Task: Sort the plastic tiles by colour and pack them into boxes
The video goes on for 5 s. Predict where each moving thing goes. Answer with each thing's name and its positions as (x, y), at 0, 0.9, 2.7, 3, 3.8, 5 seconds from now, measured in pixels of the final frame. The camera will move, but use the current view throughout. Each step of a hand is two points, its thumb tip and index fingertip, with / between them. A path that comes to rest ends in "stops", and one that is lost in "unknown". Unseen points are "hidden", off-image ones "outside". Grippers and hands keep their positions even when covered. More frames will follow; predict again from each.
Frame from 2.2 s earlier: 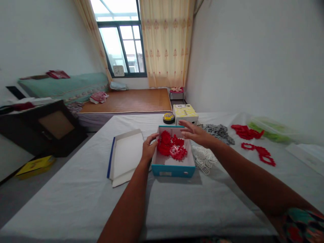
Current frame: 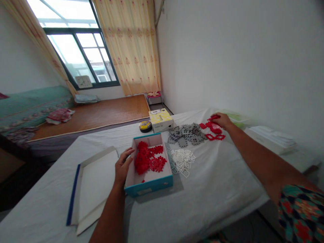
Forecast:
bunch of red plastic tiles: (214, 126) (152, 163) (152, 163) (152, 163) hidden hidden
bunch of red plastic tiles: hidden (209, 133) (217, 132) (198, 122) (151, 164) hidden
right hand: (210, 120)/(211, 118) (200, 132)/(199, 123) (215, 131)/(214, 127) (194, 126)/(192, 123) (223, 138)/(222, 136) unknown

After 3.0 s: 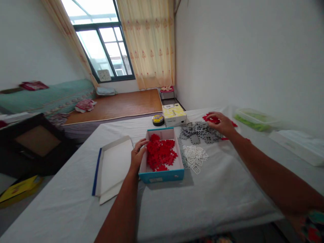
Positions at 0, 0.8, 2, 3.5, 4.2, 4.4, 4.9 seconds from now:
blue shoebox lid with white inside: (114, 167) (114, 167) (114, 167) (114, 167) (120, 166) (115, 165) (141, 152)
bunch of red plastic tiles: (213, 119) (161, 155) hidden hidden hidden hidden hidden
bunch of red plastic tiles: (232, 124) (232, 124) hidden (161, 154) (161, 154) (161, 154) hidden
left hand: (146, 147)/(148, 142) (146, 146)/(148, 142) (145, 147)/(147, 142) (146, 147)/(148, 143) (100, 175)/(96, 173) (95, 172)/(94, 168) (169, 142)/(170, 137)
right hand: (209, 123)/(207, 119) (239, 139)/(238, 136) unknown

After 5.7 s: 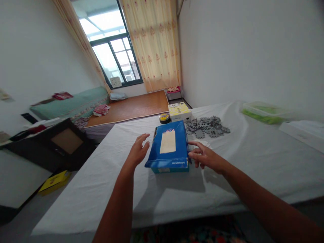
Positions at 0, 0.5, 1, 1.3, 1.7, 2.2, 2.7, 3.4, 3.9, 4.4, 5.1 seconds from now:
teal shoebox: (170, 155) (167, 153) (174, 143) (195, 125) (233, 114) (234, 114) stops
blue shoebox lid with white inside: (168, 143) (166, 142) (171, 131) (202, 113) (232, 104) (234, 105) stops
yellow and white cartoon box lid: (179, 110) (179, 110) (179, 110) (179, 110) (179, 110) (179, 110) (175, 110) (176, 107) (161, 119) (143, 142) (135, 155)
white cardboard box with brown inside: (181, 119) (181, 119) (181, 119) (181, 119) (181, 119) (181, 119) (181, 119) (178, 117) (170, 132) (170, 132) (176, 127)
left hand: (150, 142)/(151, 135) (154, 148)/(155, 147) (162, 141)/(160, 137) (184, 138)/(183, 132) (174, 144)/(173, 140) (166, 139)/(167, 138) (160, 145)/(164, 142) (162, 147)/(167, 143) (155, 139)/(155, 134) (115, 136)/(116, 132) (156, 154)/(161, 151)
right hand: (188, 153)/(187, 143) (182, 152)/(181, 141) (194, 140)/(194, 125) (232, 118)/(228, 111) (251, 105)/(250, 104) unknown

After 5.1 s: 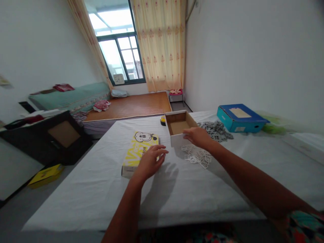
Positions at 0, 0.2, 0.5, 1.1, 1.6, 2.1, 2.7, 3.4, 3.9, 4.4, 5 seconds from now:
white cardboard box with brown inside: (182, 128) (170, 121) (170, 135) (177, 144) stops
bunch of grey plastic tiles: hidden hidden hidden hidden (208, 129) (208, 128) (206, 119) (175, 144) stops
bunch of grey plastic tiles: (215, 131) (215, 131) (215, 131) (215, 131) (215, 131) (215, 131) (215, 131) (206, 132) stops
left hand: (161, 153)/(166, 151) (153, 145)/(157, 140) (149, 143)/(152, 137) (166, 140)/(169, 135) (164, 136)/(167, 133) (164, 139)/(170, 137) stops
right hand: (185, 137)/(184, 136) (174, 140)/(172, 138) (172, 150)/(169, 147) (195, 132)/(195, 122) (207, 135)/(205, 123) (207, 133)/(205, 124) (200, 121)/(201, 116) (209, 134)/(206, 119) (209, 134)/(205, 123) (207, 133)/(204, 125) (211, 133)/(210, 127)

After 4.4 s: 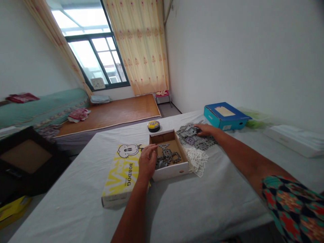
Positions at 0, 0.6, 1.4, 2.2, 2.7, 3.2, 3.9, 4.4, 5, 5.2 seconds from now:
bunch of grey plastic tiles: (195, 136) (197, 135) (166, 135) (165, 153) (165, 153) (165, 153) hidden hidden hidden hidden
bunch of grey plastic tiles: hidden hidden hidden (188, 136) (191, 135) (185, 127) (166, 153) hidden hidden hidden
bunch of grey plastic tiles: hidden hidden hidden hidden hidden hidden (181, 137) (185, 135) (183, 126) (165, 138)
left hand: (154, 151)/(158, 147) (154, 151)/(158, 148) (151, 148)/(149, 140) (153, 148)/(156, 145) stops
right hand: (197, 136)/(194, 128) (201, 136)/(200, 129) (168, 142)/(164, 133) (189, 147)/(185, 131) (192, 137)/(189, 132) (180, 132)/(178, 125) (183, 147)/(177, 137) (186, 141)/(184, 134) (179, 131)/(180, 124) (167, 139)/(165, 129)

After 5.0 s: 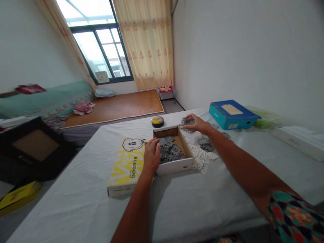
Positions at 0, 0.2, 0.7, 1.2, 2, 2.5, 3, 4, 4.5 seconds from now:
bunch of grey plastic tiles: (187, 122) (169, 134) (170, 146) hidden hidden hidden hidden hidden hidden
bunch of grey plastic tiles: hidden hidden (204, 124) (204, 124) (202, 124) (201, 123) (170, 146) hidden hidden
right hand: (184, 128)/(185, 120) (172, 134)/(170, 125) (216, 152)/(203, 137) (204, 136)/(197, 132) unknown

